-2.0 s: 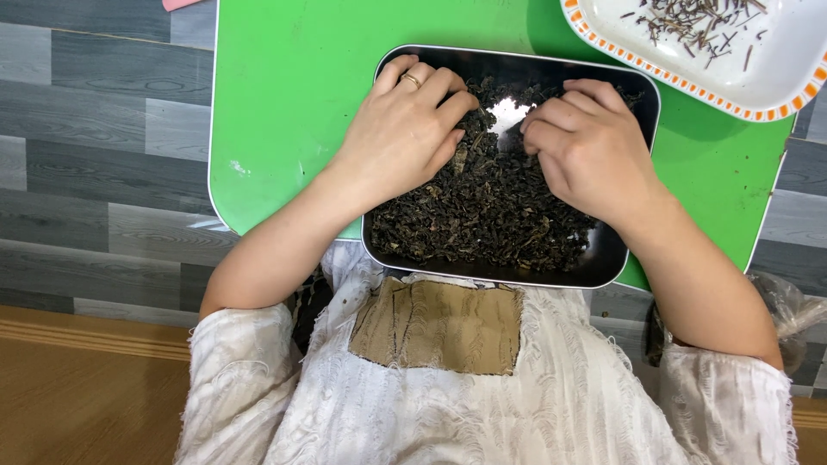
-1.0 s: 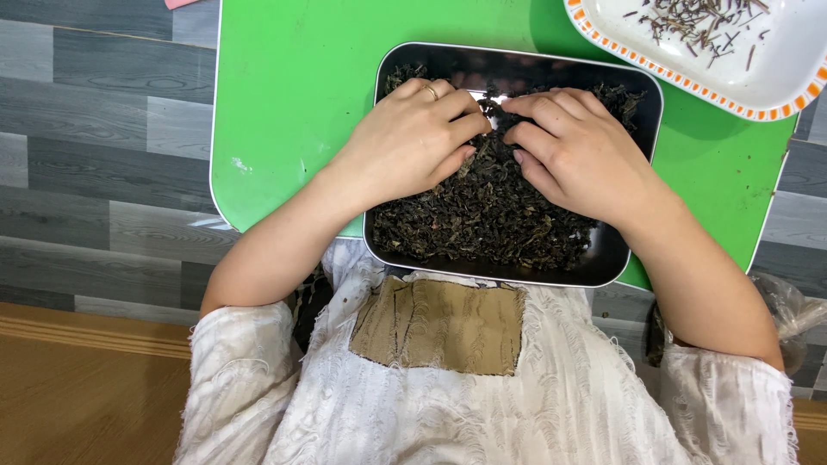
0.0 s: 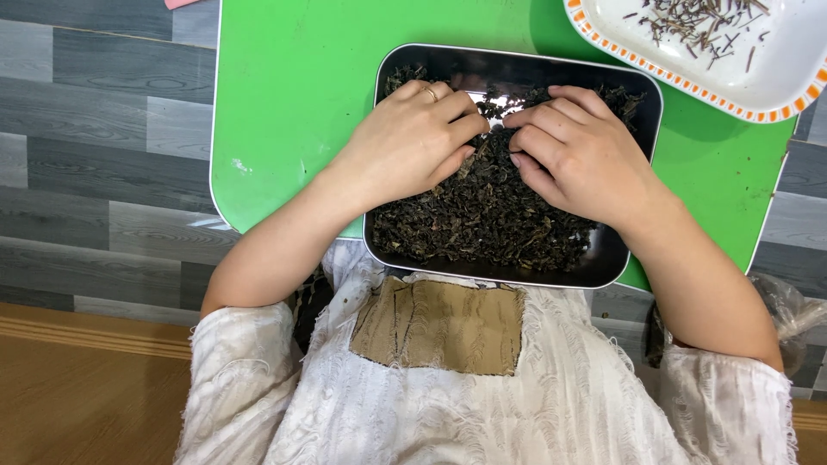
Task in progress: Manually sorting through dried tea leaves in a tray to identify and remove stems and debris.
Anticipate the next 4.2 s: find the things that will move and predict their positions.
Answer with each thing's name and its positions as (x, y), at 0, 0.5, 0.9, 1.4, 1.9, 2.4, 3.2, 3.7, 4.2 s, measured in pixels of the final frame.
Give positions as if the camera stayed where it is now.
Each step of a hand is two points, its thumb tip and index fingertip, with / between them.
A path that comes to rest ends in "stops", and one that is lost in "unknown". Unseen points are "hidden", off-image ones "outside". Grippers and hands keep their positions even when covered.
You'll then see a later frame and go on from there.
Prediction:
left hand: (470, 153)/(479, 129) (485, 166)/(501, 151) (456, 81)/(472, 86) (445, 99)/(469, 93) (486, 162)/(526, 170) (457, 113)/(458, 106) (443, 87)/(460, 78) (450, 112)/(445, 96) (462, 124)/(455, 113)
right hand: (511, 153)/(519, 147) (516, 146)/(525, 137) (498, 194)/(480, 147) (521, 145)/(525, 136) (508, 156)/(512, 128) (528, 164)/(517, 156) (521, 155)/(510, 149) stops

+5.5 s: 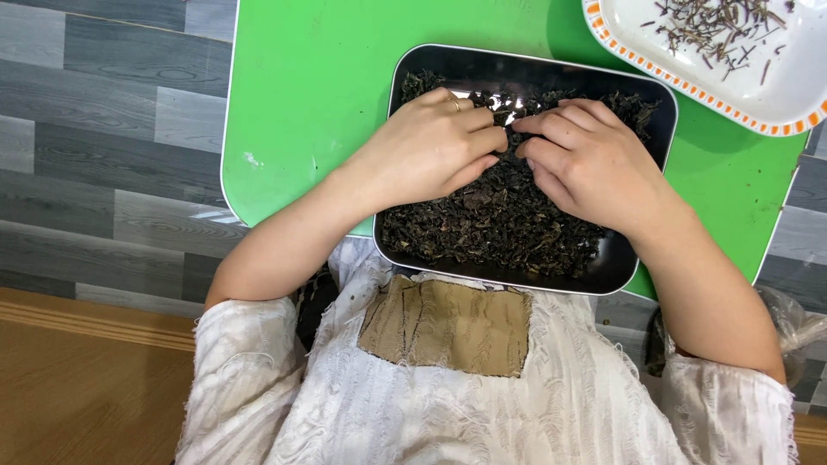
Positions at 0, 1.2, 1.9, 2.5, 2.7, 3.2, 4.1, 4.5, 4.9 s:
left hand: (494, 162)/(493, 149) (492, 157)/(492, 144) (493, 153)/(490, 139) (484, 114)/(477, 114) (487, 107)/(479, 108) (488, 104)/(482, 108) (478, 130)/(481, 120) (479, 155)/(474, 135) (474, 159)/(470, 138)
right hand: (528, 157)/(528, 154) (530, 161)/(528, 156) (530, 158)/(531, 154) (492, 244)/(467, 164) (487, 249)/(455, 198) (520, 171)/(522, 162) (542, 131)/(541, 122) (539, 135)/(539, 127) (536, 137)/(537, 128)

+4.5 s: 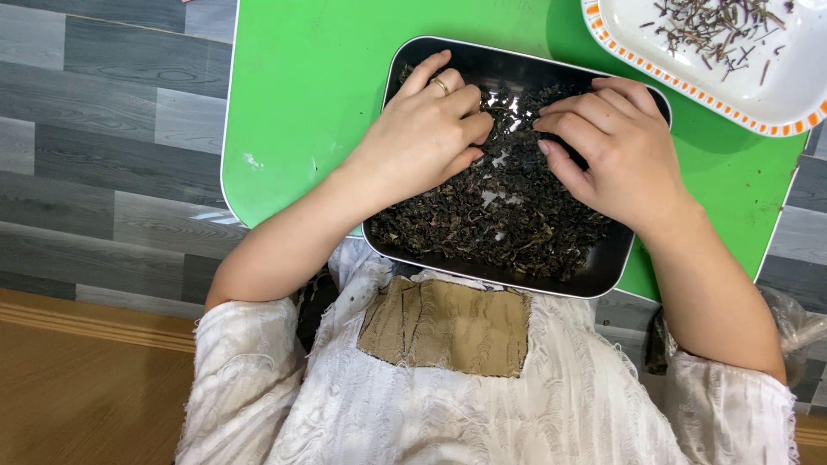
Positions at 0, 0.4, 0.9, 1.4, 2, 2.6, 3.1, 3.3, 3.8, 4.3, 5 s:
left hand: (478, 155)/(474, 135) (473, 159)/(470, 138) (491, 142)/(484, 137) (514, 162)/(507, 158) (507, 161)/(504, 155) (505, 167)/(499, 159) (505, 168)/(499, 160) (504, 167)/(498, 159) (505, 165)/(496, 157) (505, 167)/(497, 159) (510, 161)/(497, 158)
right hand: (538, 135)/(538, 126) (536, 137)/(536, 128) (536, 138)/(536, 130) (513, 167)/(519, 162) (514, 166)/(521, 165) (511, 169)/(518, 165) (510, 170)/(516, 164) (510, 170)/(516, 164) (512, 167)/(518, 166) (513, 167)/(520, 166) (518, 164)/(523, 163)

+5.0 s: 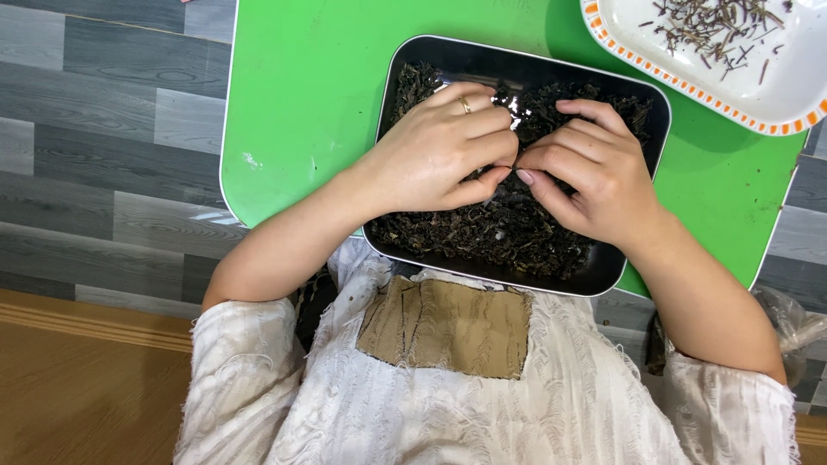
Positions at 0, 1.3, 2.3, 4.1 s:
dried tea leaf with stem: (513, 168) (511, 149) (515, 172) hidden
left hand: (510, 162)/(497, 159) (510, 142)/(499, 141) (513, 170)/(504, 165) (511, 160)/(501, 154)
right hand: (517, 165)/(523, 164) (709, 31)/(706, 40) (517, 172)/(528, 161) (803, 7)/(813, 17)

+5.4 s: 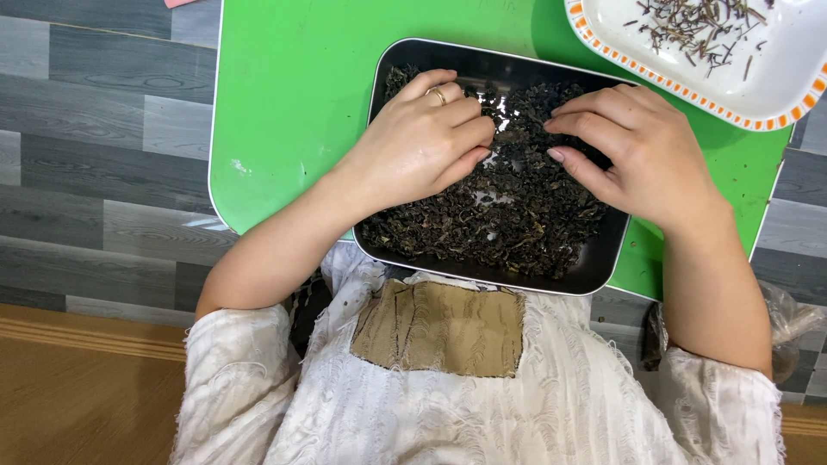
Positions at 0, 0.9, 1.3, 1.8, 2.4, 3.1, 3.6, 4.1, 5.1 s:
left hand: (488, 147)/(476, 141) (488, 149)/(474, 143) (487, 149)/(473, 142) (488, 148)/(474, 142) (487, 151)/(473, 142) (487, 154)/(474, 144) (446, 74)/(464, 71) (454, 81)/(466, 84) (444, 68)/(462, 50)
right hand: (548, 147)/(548, 131) (544, 149)/(544, 133) (543, 151)/(542, 134) (541, 150)/(540, 133) (540, 152)/(540, 133) (538, 154)/(538, 140) (459, 249)/(419, 196) (463, 198)/(432, 183) (499, 145)/(490, 133)

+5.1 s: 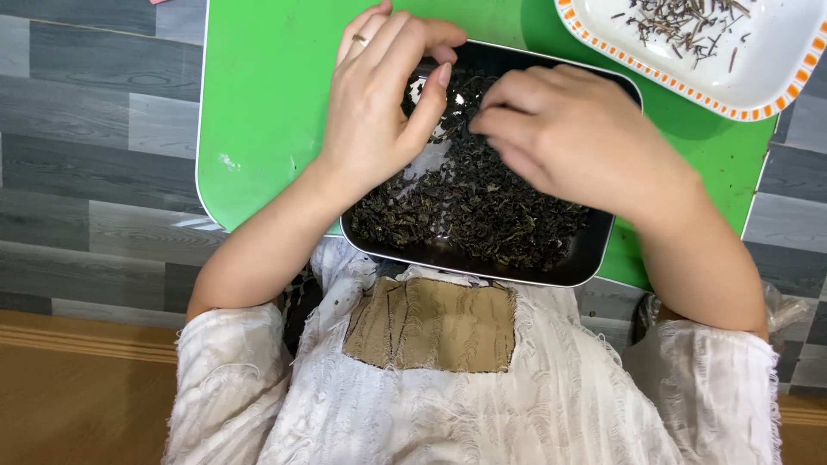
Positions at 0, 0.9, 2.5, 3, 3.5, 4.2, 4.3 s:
thin dark tea sprig: hidden hidden (489, 133) (484, 127) (480, 114) (472, 116) (471, 115)
left hand: (439, 64)/(457, 45) (437, 66)/(456, 60) (487, 138)/(475, 135) (479, 123)/(471, 129) (468, 109)/(466, 113) (464, 117)/(453, 120) (464, 117)/(453, 119)
right hand: (493, 141)/(484, 129) (445, 137)/(443, 126) (496, 112)/(509, 111) unknown

